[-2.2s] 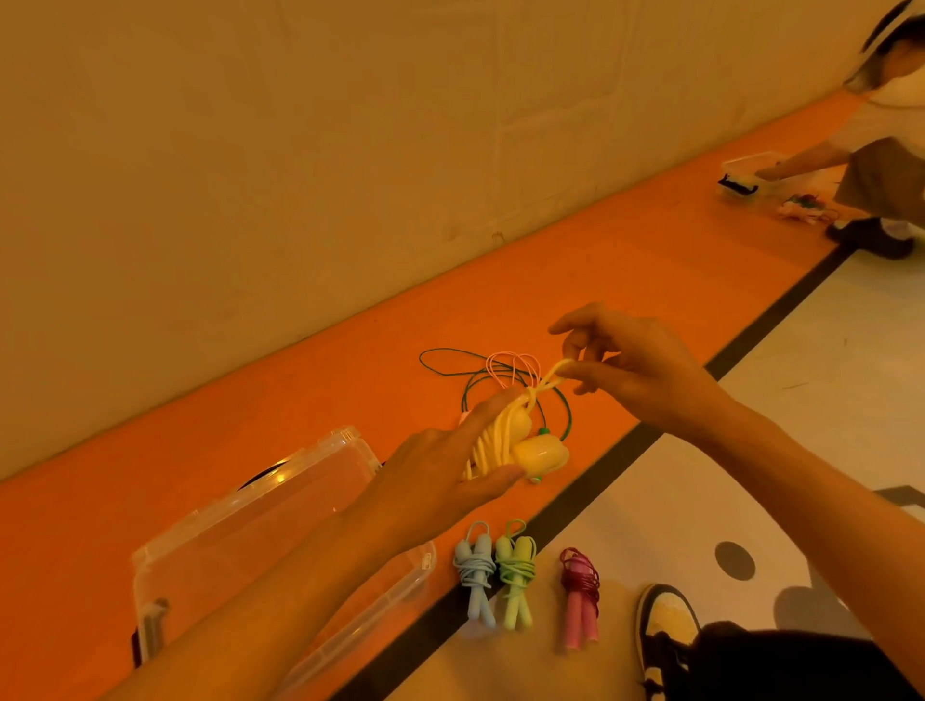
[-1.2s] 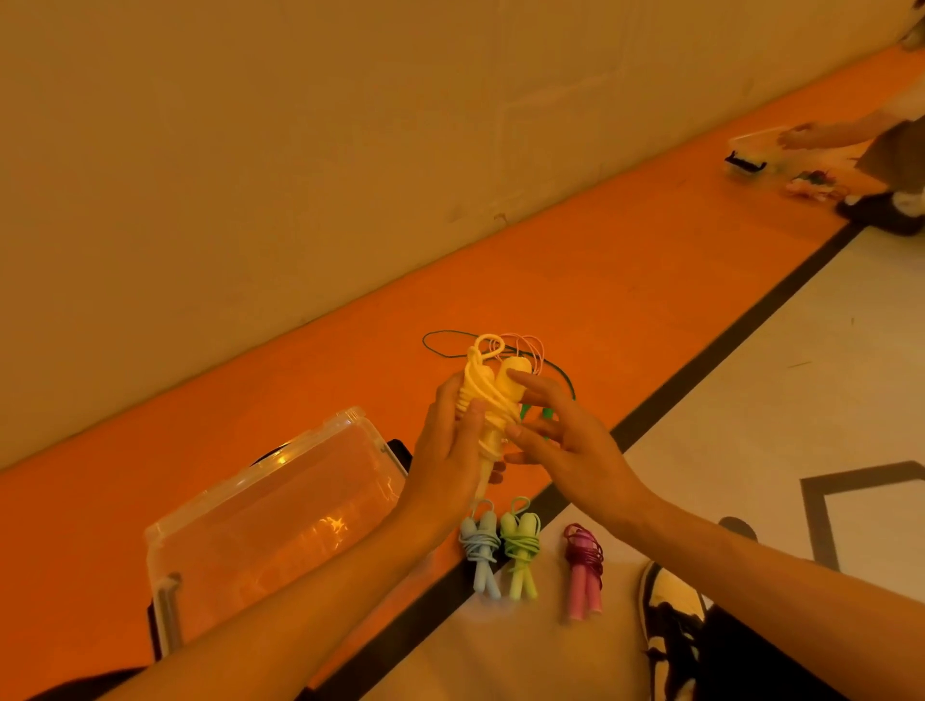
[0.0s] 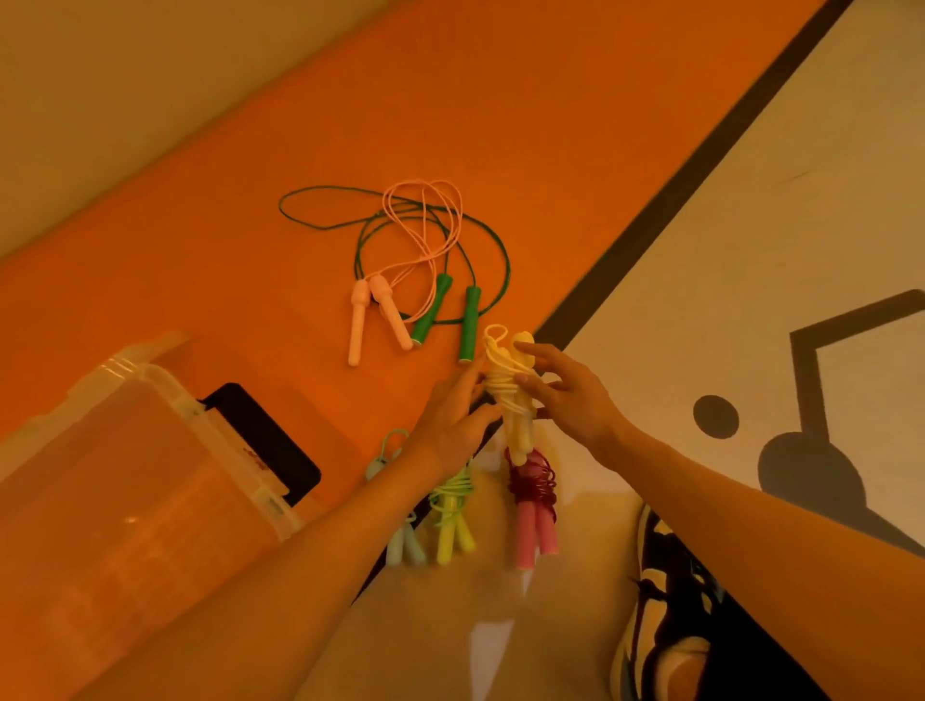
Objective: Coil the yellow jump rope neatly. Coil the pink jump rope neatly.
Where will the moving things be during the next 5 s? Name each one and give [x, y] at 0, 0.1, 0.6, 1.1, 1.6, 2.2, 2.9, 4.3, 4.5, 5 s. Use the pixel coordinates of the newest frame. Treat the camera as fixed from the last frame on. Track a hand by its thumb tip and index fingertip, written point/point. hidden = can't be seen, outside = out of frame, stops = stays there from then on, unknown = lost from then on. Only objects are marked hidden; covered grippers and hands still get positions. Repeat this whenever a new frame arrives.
yellow jump rope: [510, 387] [505, 387] [496, 408] [499, 418] stops
light pink jump rope: [383, 293] [383, 293] [383, 293] [383, 293] [383, 293] [375, 293] [372, 291] hidden hidden outside
left hand: [509, 405]/[510, 349] [504, 404]/[501, 350] [485, 424]/[475, 380] [441, 375]/[426, 338] [353, 312]/[329, 280] [371, 291]/[346, 264] [362, 300]/[354, 276] unknown
right hand: [519, 372]/[516, 346] [513, 374]/[510, 350] [495, 416]/[499, 386] [474, 365]/[495, 324] [383, 315]/[401, 272] [376, 290]/[382, 261] [374, 292]/[376, 272] unknown

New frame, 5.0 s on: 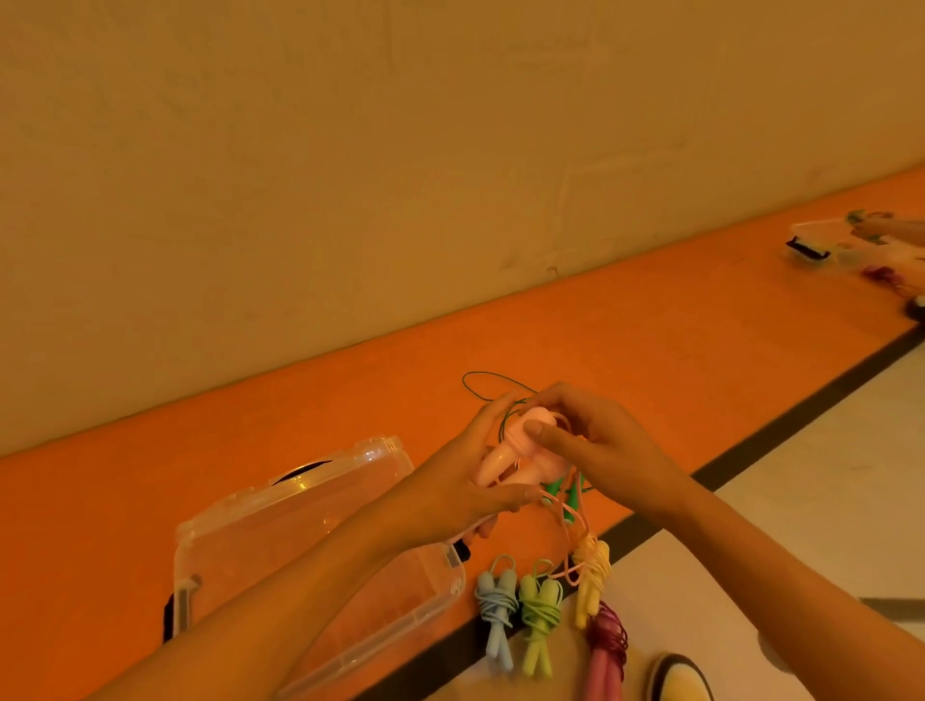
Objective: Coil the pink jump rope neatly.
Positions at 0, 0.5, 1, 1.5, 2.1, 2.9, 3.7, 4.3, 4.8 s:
light pink jump rope: [523, 451] [524, 457] [525, 456] [524, 455] [523, 450] [520, 443] [451, 394] [463, 375] [474, 392]
left hand: [541, 488]/[528, 386] [540, 492]/[534, 392] [541, 493]/[528, 387] [540, 491]/[532, 385] [540, 488]/[535, 391] [514, 467]/[516, 413] [449, 417]/[448, 377] [468, 396]/[452, 360] [498, 411]/[484, 368]
right hand: [526, 421]/[522, 418] [532, 437]/[522, 423] [532, 431]/[530, 425] [529, 438]/[526, 421] [532, 426]/[531, 421] [527, 411]/[528, 417] [594, 306]/[601, 348] [506, 325]/[500, 309] [497, 382]/[497, 375]

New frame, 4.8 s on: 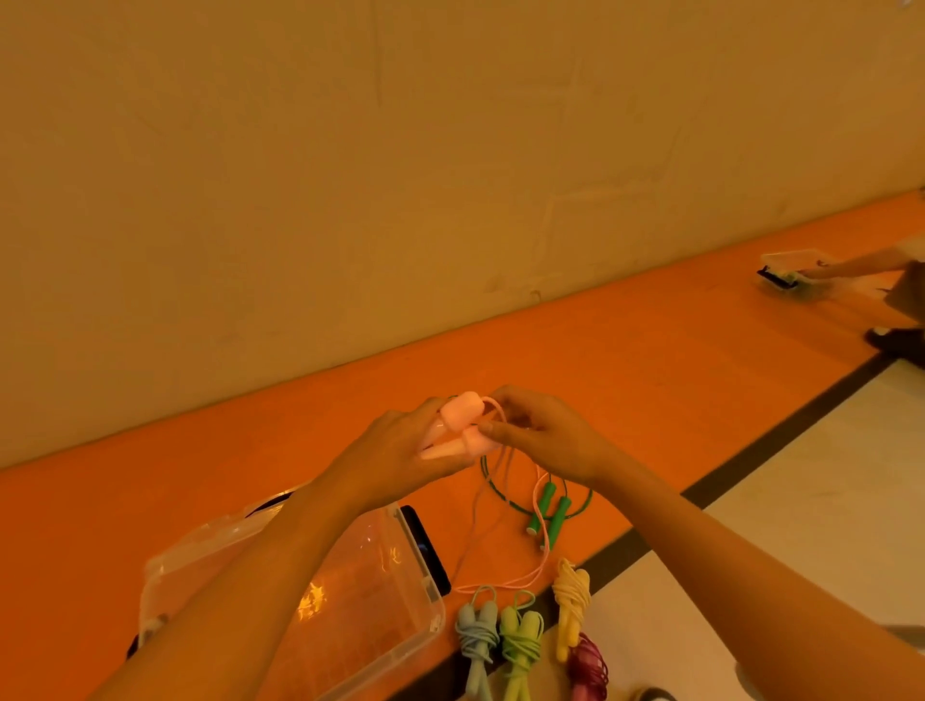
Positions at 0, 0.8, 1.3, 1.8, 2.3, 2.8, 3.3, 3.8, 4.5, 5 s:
light pink jump rope: [455, 429] [444, 417] [418, 383] [441, 394] [424, 398] [417, 405] [522, 500] [536, 530] [539, 554] [518, 526]
left hand: [479, 450]/[466, 406] [443, 452]/[432, 424] [439, 406]/[431, 390] [461, 410]/[444, 399] [443, 411]/[415, 388] [441, 415]/[410, 388] [534, 529]/[505, 477] [544, 559]/[571, 472] [546, 586]/[580, 497] [523, 561]/[546, 462]
right hand: [478, 421]/[479, 412] [540, 403]/[525, 421] [493, 454]/[481, 470] [486, 477]/[485, 483] [509, 471]/[505, 472] [524, 435]/[522, 438] [529, 409]/[527, 414] [561, 444]/[558, 443] [556, 409]/[553, 426] [570, 442]/[569, 441]

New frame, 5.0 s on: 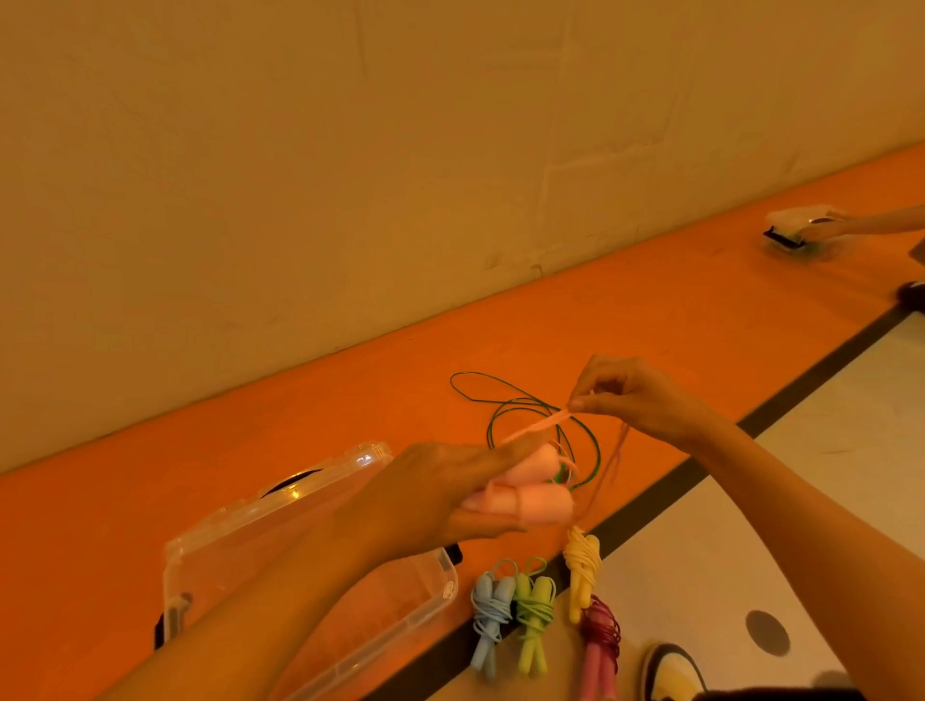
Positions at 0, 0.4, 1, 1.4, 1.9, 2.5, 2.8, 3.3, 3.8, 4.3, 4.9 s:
light pink jump rope: [520, 489] [462, 446] [483, 474] [429, 381] [441, 417] [523, 475] [529, 502] [454, 453] [492, 508] [468, 485] [387, 388]
left hand: [526, 520]/[545, 423] [475, 479]/[485, 382] [496, 512]/[507, 408] [448, 392]/[426, 330] [449, 414]/[443, 364] [529, 486]/[530, 391] [537, 530]/[565, 439] [463, 479]/[469, 397] [492, 541]/[510, 449] [470, 512]/[479, 423] [407, 400]/[381, 354]
right hand: [570, 405]/[570, 405] [584, 379]/[565, 370] [556, 401]/[542, 406] [511, 455]/[500, 476] [502, 433]/[494, 431] [533, 412]/[532, 417] [511, 428]/[513, 435] [536, 420]/[529, 415] [516, 365]/[514, 368] [530, 415]/[529, 421] [485, 494]/[487, 497]

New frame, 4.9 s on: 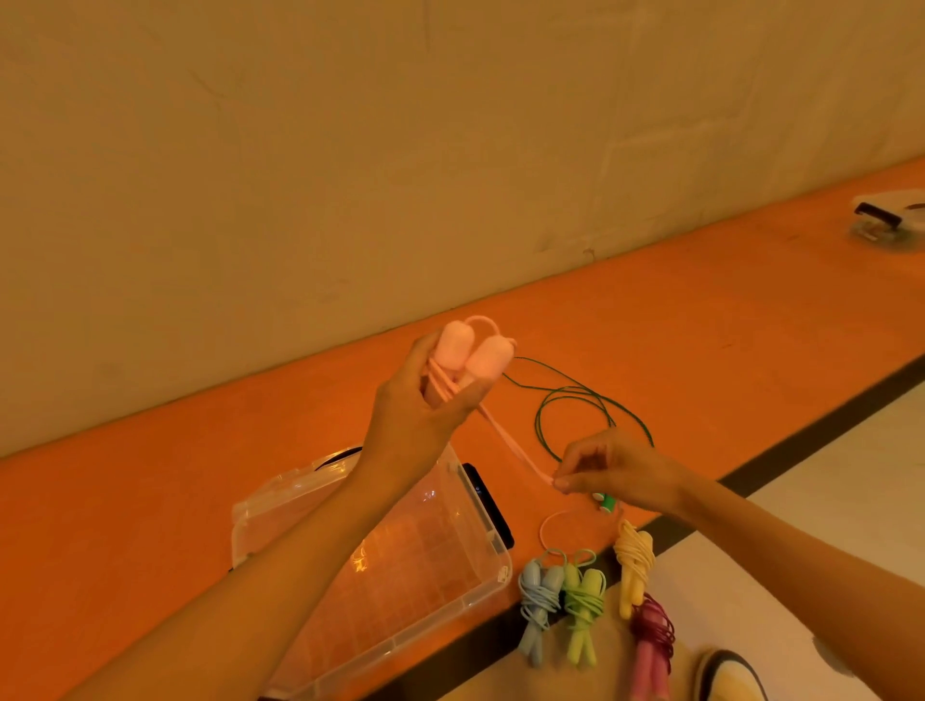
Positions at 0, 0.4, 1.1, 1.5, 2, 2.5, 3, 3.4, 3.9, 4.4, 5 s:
light pink jump rope: [461, 369] [455, 391] [534, 459] [499, 426] [552, 479] [547, 470] [581, 477] [632, 508] [547, 436] [575, 494] [593, 517]
left hand: [486, 382]/[462, 333] [479, 403]/[453, 364] [539, 464]/[535, 418] [508, 430]/[504, 394] [553, 489]/[550, 446] [554, 482]/[557, 389] [585, 491]/[614, 402] [636, 530]/[675, 457] [563, 467]/[576, 368] [587, 528]/[618, 434] [602, 544]/[633, 454]
right hand: [555, 483]/[558, 487] [515, 516]/[520, 519] [567, 399]/[577, 419] [609, 398]/[608, 395] [615, 345]/[617, 361] [642, 385]/[631, 377] [631, 347]/[624, 361] [603, 359]/[604, 371] [668, 381]/[653, 382] [632, 329]/[628, 342] [579, 392]/[586, 406]

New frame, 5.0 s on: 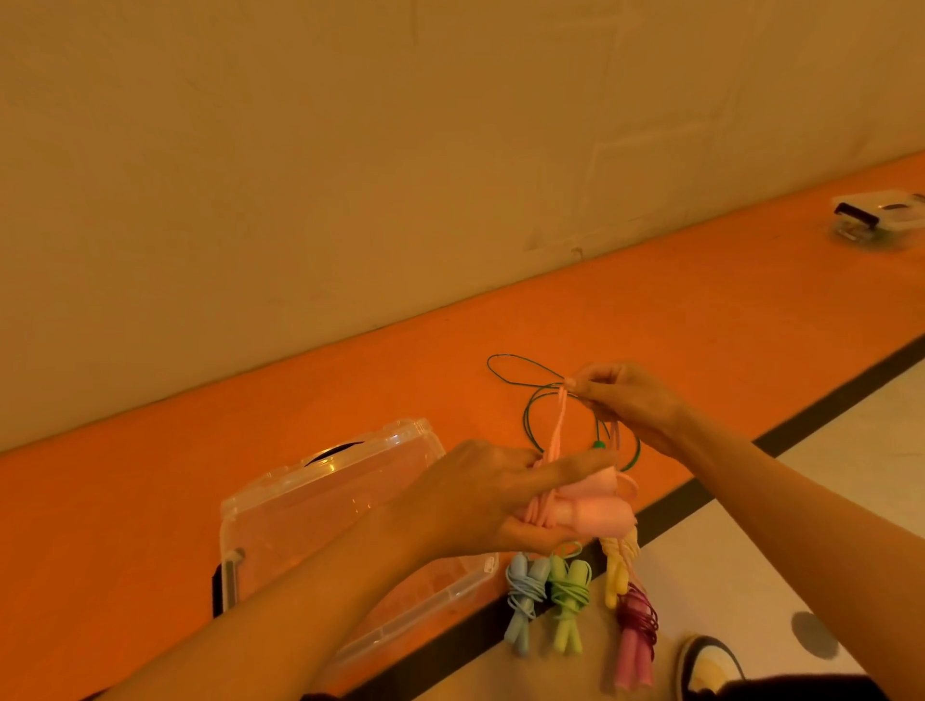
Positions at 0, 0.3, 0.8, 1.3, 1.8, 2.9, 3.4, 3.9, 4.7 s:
light pink jump rope: [571, 503] [553, 484] [476, 362] [479, 383] [548, 448] [487, 421] [561, 466] [626, 545] [560, 469]
left hand: [577, 526]/[607, 440] [562, 511]/[584, 419] [497, 376]/[475, 320] [507, 394]/[483, 346] [571, 477]/[564, 396] [508, 443]/[507, 380] [578, 495]/[582, 378] [630, 564]/[677, 480] [575, 502]/[582, 408]
right hand: [560, 384]/[567, 398] [587, 406]/[580, 412] [554, 459]/[555, 467] [505, 487]/[514, 483] [555, 425]/[557, 414] [643, 329]/[636, 330] [630, 309]/[620, 314] [571, 357]/[571, 368] [611, 391]/[600, 397]

